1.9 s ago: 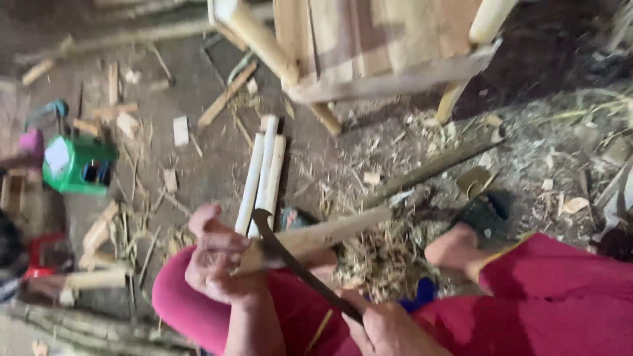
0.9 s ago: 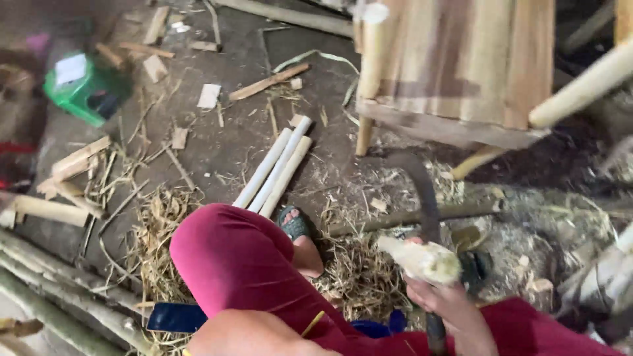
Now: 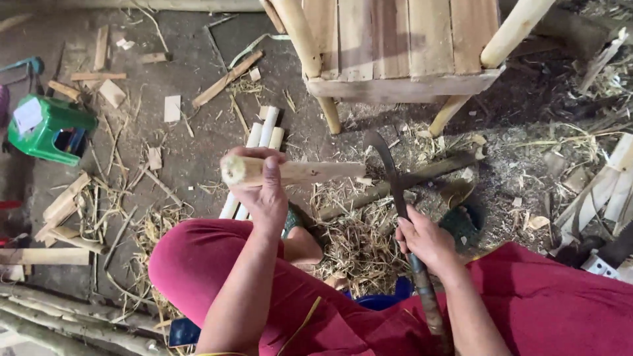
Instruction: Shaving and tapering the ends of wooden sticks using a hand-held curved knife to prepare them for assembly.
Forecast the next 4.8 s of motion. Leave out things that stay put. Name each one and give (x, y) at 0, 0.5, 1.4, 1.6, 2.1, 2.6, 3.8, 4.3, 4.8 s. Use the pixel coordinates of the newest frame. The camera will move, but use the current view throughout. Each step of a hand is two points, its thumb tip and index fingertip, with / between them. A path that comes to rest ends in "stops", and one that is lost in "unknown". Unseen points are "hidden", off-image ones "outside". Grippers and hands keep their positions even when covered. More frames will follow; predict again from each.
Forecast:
peeled wooden stick: (302, 173) (297, 182) (331, 181) (330, 177) (329, 177) (330, 177) (326, 188) (328, 182) (333, 187)
curved hooked knife: (408, 227) (393, 222) (358, 228) (343, 241) (351, 230) (329, 249) (348, 243) (342, 238) (328, 268)
left hand: (278, 159)/(263, 153) (244, 197)/(245, 175) (234, 198)/(253, 179) (238, 196)/(253, 177) (247, 195)/(244, 189) (257, 194)/(243, 192) (238, 204)/(243, 197) (228, 202)/(237, 189) (244, 214)/(245, 194)
right hand: (399, 220)/(396, 216) (406, 223)/(393, 214) (358, 248)/(352, 207) (347, 253)/(341, 224) (345, 243)/(343, 217) (338, 270)/(328, 223) (351, 252)/(350, 213) (346, 253)/(347, 249) (327, 262)/(322, 222)

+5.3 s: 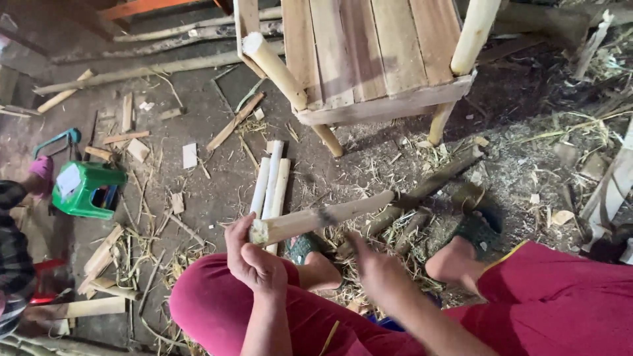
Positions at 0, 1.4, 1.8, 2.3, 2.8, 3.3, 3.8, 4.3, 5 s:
peeled wooden stick: (326, 217) (320, 203) (318, 208) (320, 210) (323, 208) (324, 204) (322, 208) (310, 209) (312, 210)
curved hooked knife: (358, 252) (336, 263) (356, 249) (364, 250) (354, 253) (339, 286) (346, 264) (337, 301) (337, 290)
left hand: (245, 245)/(255, 215) (249, 223)/(235, 218) (250, 229)/(239, 212) (249, 233)/(236, 210) (252, 236)/(236, 215) (254, 236)/(238, 214) (251, 232)/(233, 214) (250, 248)/(224, 228) (252, 244)/(228, 226)
right hand: (358, 254)/(354, 229) (347, 266)/(333, 229) (364, 267)/(357, 229) (368, 267)/(368, 235) (360, 268)/(352, 241) (341, 284)/(332, 249) (348, 259)/(344, 232) (341, 302)/(329, 267) (347, 295)/(333, 253)

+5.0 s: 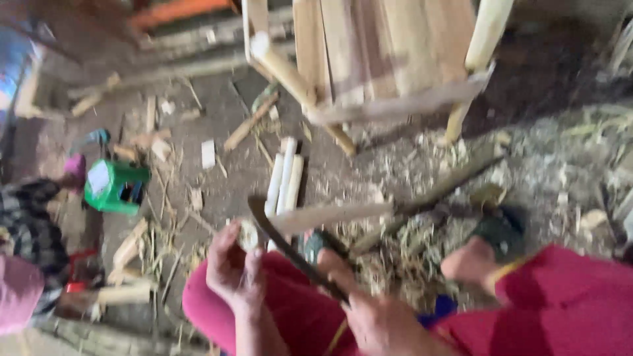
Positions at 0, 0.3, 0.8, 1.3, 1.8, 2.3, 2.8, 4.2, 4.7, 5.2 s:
peeled wooden stick: (318, 218) (318, 221) (320, 225) (319, 222) (319, 218) (318, 230) (309, 221) (314, 230) stops
curved hooked knife: (344, 299) (348, 285) (353, 283) (357, 295) (357, 270) (368, 268) (370, 258) (382, 259) (339, 276) (341, 289)
left hand: (258, 250)/(235, 232) (265, 257)/(237, 246) (266, 264)/(238, 250) (260, 260)/(236, 239) (264, 253)/(245, 234) (255, 258)/(233, 236) (248, 252)/(222, 226) (250, 256)/(229, 229) (257, 262)/(231, 237) (260, 256)/(231, 231)
right hand: (354, 304)/(341, 260) (354, 300)/(342, 259) (349, 294)/(341, 252) (361, 310)/(346, 266) (369, 300)/(362, 275) (375, 288)/(363, 247) (373, 274)/(366, 242) (385, 272)/(374, 239) (344, 285)/(332, 248) (342, 283)/(331, 251)

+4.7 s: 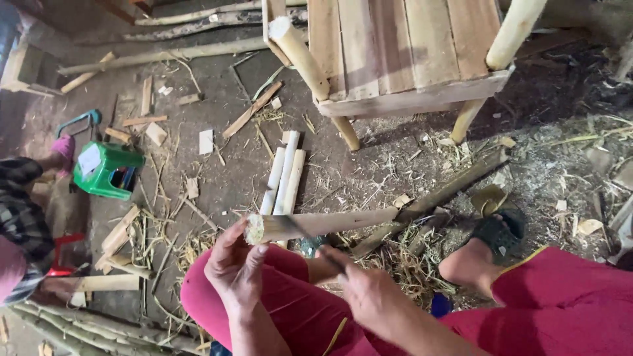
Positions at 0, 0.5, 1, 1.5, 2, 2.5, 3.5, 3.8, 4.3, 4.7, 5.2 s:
peeled wooden stick: (326, 222) (324, 223) (330, 220) (318, 224) (312, 225) (312, 222) (317, 225) (316, 227) (304, 228) (301, 227) (308, 229)
curved hooked knife: (343, 271) (344, 284) (353, 276) (369, 251) (377, 249) (370, 248) (347, 283) (380, 251) (389, 248) (337, 292) (351, 267)
left hand: (265, 251)/(242, 224) (270, 245)/(243, 218) (272, 249)/(251, 219) (268, 246)/(239, 217) (263, 237)/(227, 215) (263, 236)/(240, 212) (254, 248)/(254, 211) (248, 247)/(253, 217) (244, 247)/(233, 226) (223, 250)/(243, 236) (231, 248)/(248, 243)
right hand: (347, 280)/(337, 243) (345, 278)/(336, 245) (354, 281)/(347, 246) (373, 259)/(368, 235) (378, 238)/(377, 244) (372, 262)/(370, 229) (348, 287)/(343, 265) (381, 262)/(383, 253) (389, 260)/(389, 241) (344, 290)/(336, 271) (363, 280)/(356, 262)

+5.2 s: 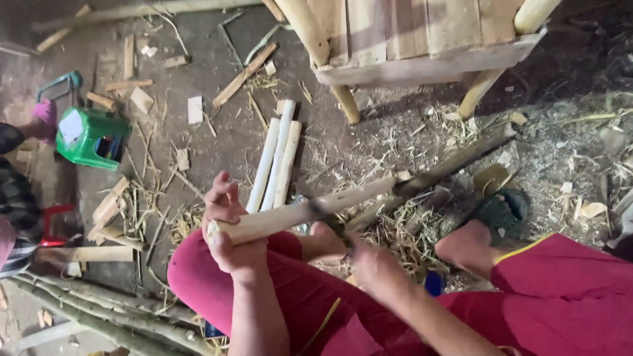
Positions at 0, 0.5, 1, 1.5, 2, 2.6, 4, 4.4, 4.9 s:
peeled wooden stick: (307, 211) (303, 210) (300, 203) (305, 202) (310, 196) (317, 198) (334, 216) (336, 219) (314, 213)
curved hooked knife: (350, 245) (365, 239) (330, 270) (353, 246) (365, 233) (349, 269) (364, 275) (366, 261) (404, 240)
left hand: (220, 233)/(240, 226) (217, 229)/(228, 220) (202, 226)/(220, 212) (216, 230)/(224, 204) (246, 226)/(228, 209) (269, 226)/(240, 206) (304, 265)/(276, 230) (321, 268)/(285, 235) (255, 240)/(231, 230)
right hand: (362, 259)/(355, 240) (368, 246)/(364, 227) (338, 273)/(330, 249) (360, 253)/(352, 231) (367, 247)/(360, 222) (345, 269)/(336, 235) (361, 259)/(342, 214) (357, 261)/(336, 229) (390, 210)/(375, 210)

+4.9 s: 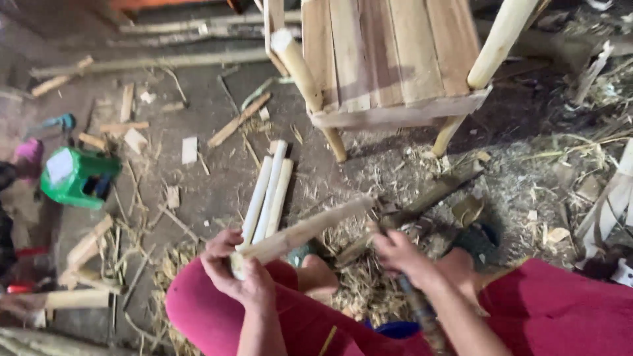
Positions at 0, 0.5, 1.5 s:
peeled wooden stick: (307, 231) (308, 224) (286, 211)
curved hooked knife: (394, 259) (364, 244) (348, 262)
left hand: (253, 257)/(232, 250) (237, 260)/(224, 241) (249, 192)/(230, 188)
right hand: (378, 230)/(365, 233) (360, 248)/(356, 233) (348, 266)/(344, 261)

